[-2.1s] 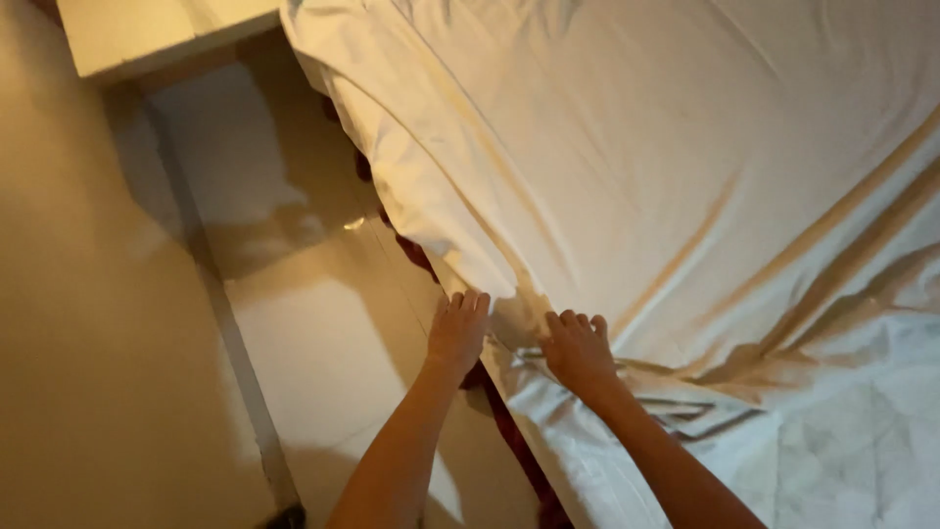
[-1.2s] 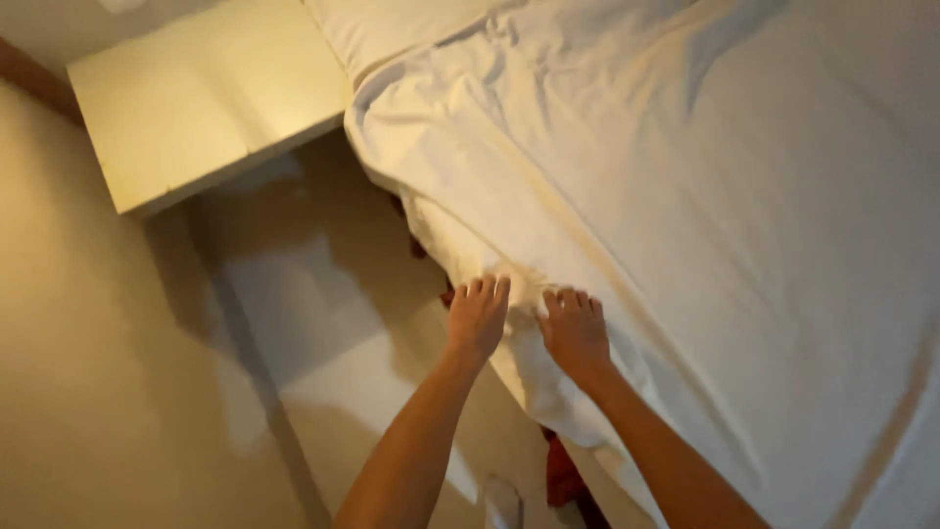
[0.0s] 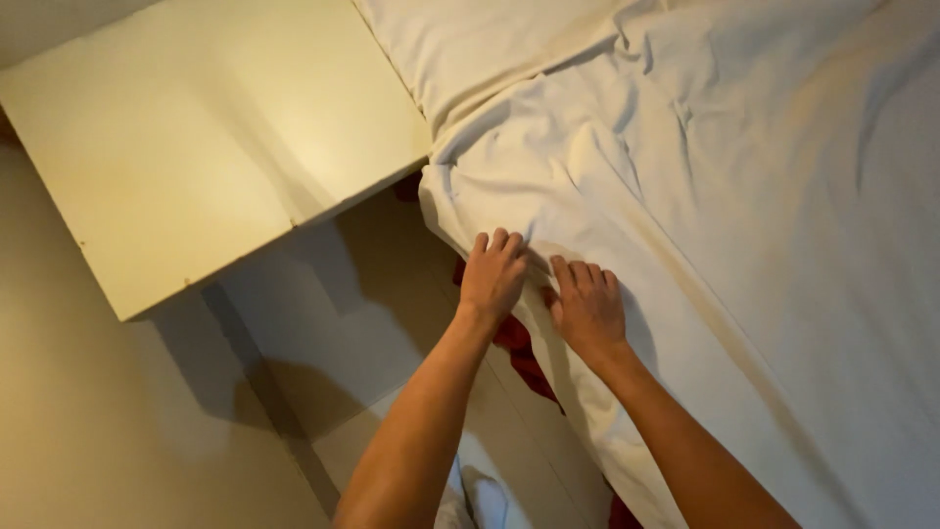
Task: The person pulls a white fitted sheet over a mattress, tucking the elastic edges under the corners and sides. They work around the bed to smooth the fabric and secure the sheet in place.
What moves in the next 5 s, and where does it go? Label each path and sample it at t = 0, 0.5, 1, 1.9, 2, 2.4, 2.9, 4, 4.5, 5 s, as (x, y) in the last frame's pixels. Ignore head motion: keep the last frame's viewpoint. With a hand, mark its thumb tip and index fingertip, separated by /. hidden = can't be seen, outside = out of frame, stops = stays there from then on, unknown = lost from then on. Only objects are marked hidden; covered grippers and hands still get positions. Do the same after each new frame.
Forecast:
white fitted sheet: (720, 235) (698, 201) (693, 181) (706, 158) (717, 162) (724, 155) (707, 193) (697, 193) stops
left hand: (516, 268)/(519, 261) (534, 270)/(534, 265) (511, 220)/(511, 220) (499, 245)/(497, 241) (502, 243)/(501, 237) (492, 252)/(492, 249) (521, 266)/(516, 238) (544, 288)/(536, 257) (537, 286)/(542, 277) (554, 307)/(553, 295)
right hand: (556, 299)/(556, 261) (565, 281)/(568, 281) (535, 231)/(543, 233) (527, 244)/(530, 235) (527, 242)/(531, 235) (525, 246)/(524, 238) (550, 257)/(554, 238) (569, 257)/(563, 230) (568, 269)/(560, 258) (561, 294)/(569, 283)

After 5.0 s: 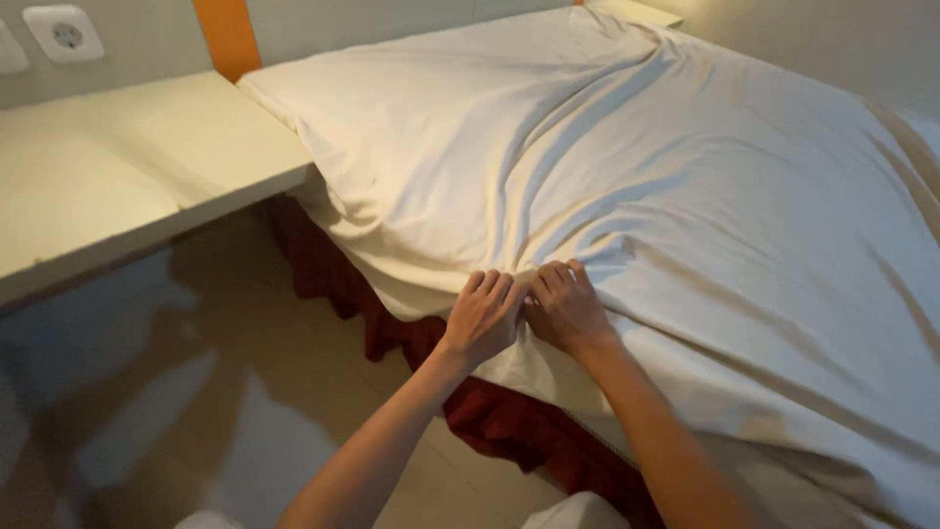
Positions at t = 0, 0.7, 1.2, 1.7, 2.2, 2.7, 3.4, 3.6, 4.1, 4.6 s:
white fitted sheet: (624, 184) (625, 195) (632, 191) (643, 191) (632, 188) (631, 193) (632, 186) (624, 185) (622, 188) (592, 193)
left hand: (521, 307)/(519, 292) (512, 308)/(518, 287) (527, 358)/(532, 342) (528, 299)/(536, 283) (557, 297)/(548, 281) (566, 292)/(563, 287) (577, 290)/(576, 284) (588, 279)/(578, 260) (577, 288)/(580, 273) (590, 316)/(589, 313)
right hand: (527, 302)/(533, 290) (532, 300)/(533, 279) (548, 329)/(549, 328) (558, 293)/(561, 276) (577, 295)/(571, 297) (596, 291)/(590, 266) (613, 273)/(615, 267) (629, 284)/(636, 275) (642, 305)/(647, 297) (669, 324)/(675, 326)

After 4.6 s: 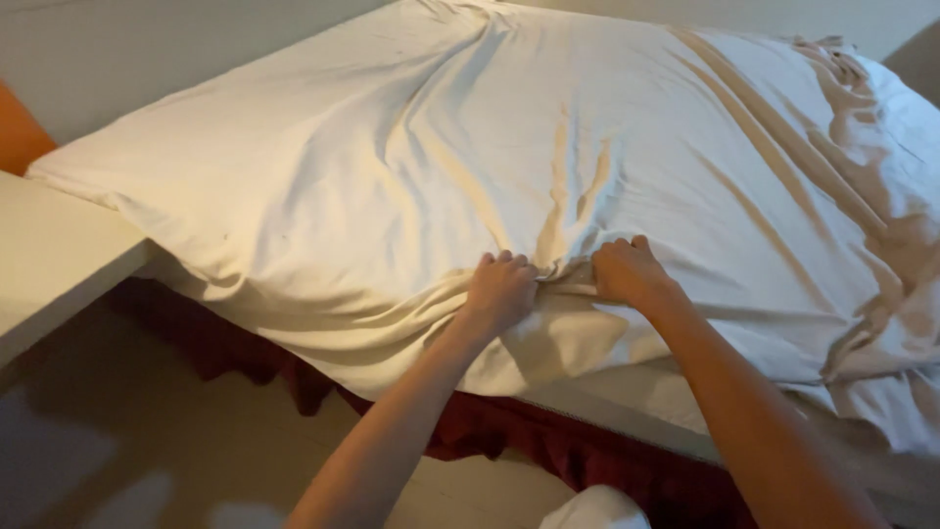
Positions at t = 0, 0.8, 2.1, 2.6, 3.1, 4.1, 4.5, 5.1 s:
white fitted sheet: (507, 169) (521, 170) (546, 185) (560, 188) (548, 179) (520, 164) (539, 172) (579, 174)
left hand: (528, 287)/(528, 284) (556, 262)/(524, 259) (539, 279)/(532, 281) (568, 285)/(551, 285) (402, 253)/(386, 269) (429, 300)/(428, 288) (450, 318)/(454, 315) (540, 327)/(526, 307)
right hand: (603, 277)/(609, 278) (595, 278)/(592, 269) (544, 273)/(558, 283) (565, 295)/(565, 285) (588, 288)/(580, 275) (572, 254)/(570, 237) (568, 250)/(567, 236) (596, 317)/(562, 282)

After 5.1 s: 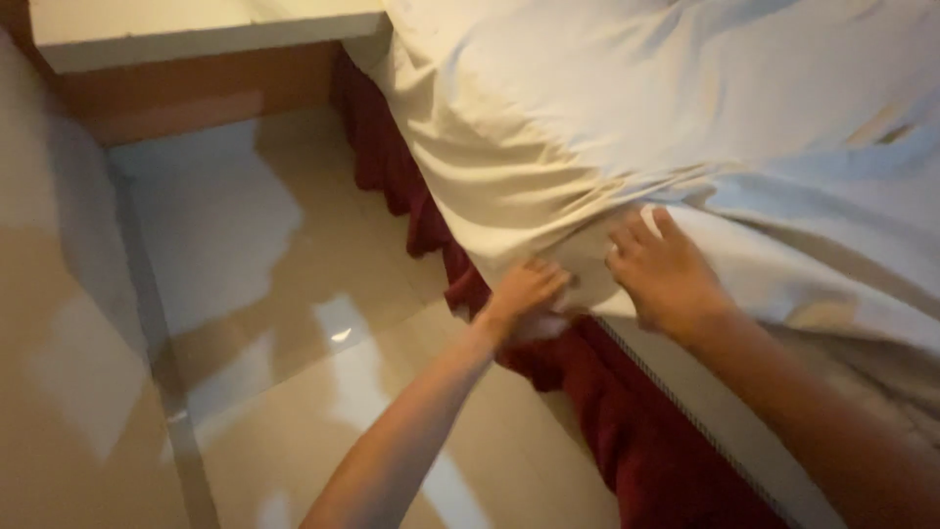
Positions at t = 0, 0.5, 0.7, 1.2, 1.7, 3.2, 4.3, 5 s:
white fitted sheet: (676, 132) (704, 174) (696, 189) (662, 171) (630, 165) (693, 116) (615, 194) (575, 215)
left hand: (577, 303)/(567, 277) (611, 347)/(626, 332) (603, 410)/(615, 397) (574, 250)/(558, 244) (648, 208)/(648, 205) (602, 261)/(602, 260) (572, 262)/(565, 257) (591, 329)/(595, 319)
right hand: (646, 308)/(617, 258) (660, 358)/(644, 320) (621, 405)/(623, 377) (634, 243)/(631, 196) (749, 218)/(750, 207) (676, 269)/(674, 272) (617, 281)/(605, 260) (616, 301)/(613, 295)

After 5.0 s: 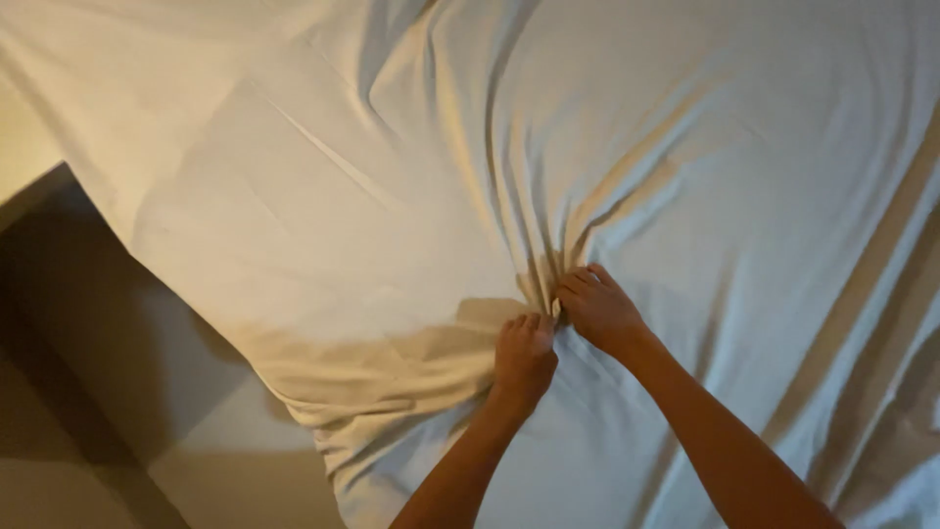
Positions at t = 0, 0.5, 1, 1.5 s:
white fitted sheet: (529, 220) (532, 225) (547, 220) (559, 229)
left hand: (543, 337)/(547, 326) (590, 309)/(571, 296) (599, 276)/(597, 265) (644, 277)/(634, 268)
right hand: (565, 313)/(563, 305) (614, 287)/(595, 265) (625, 239)/(613, 226) (668, 234)/(670, 227)

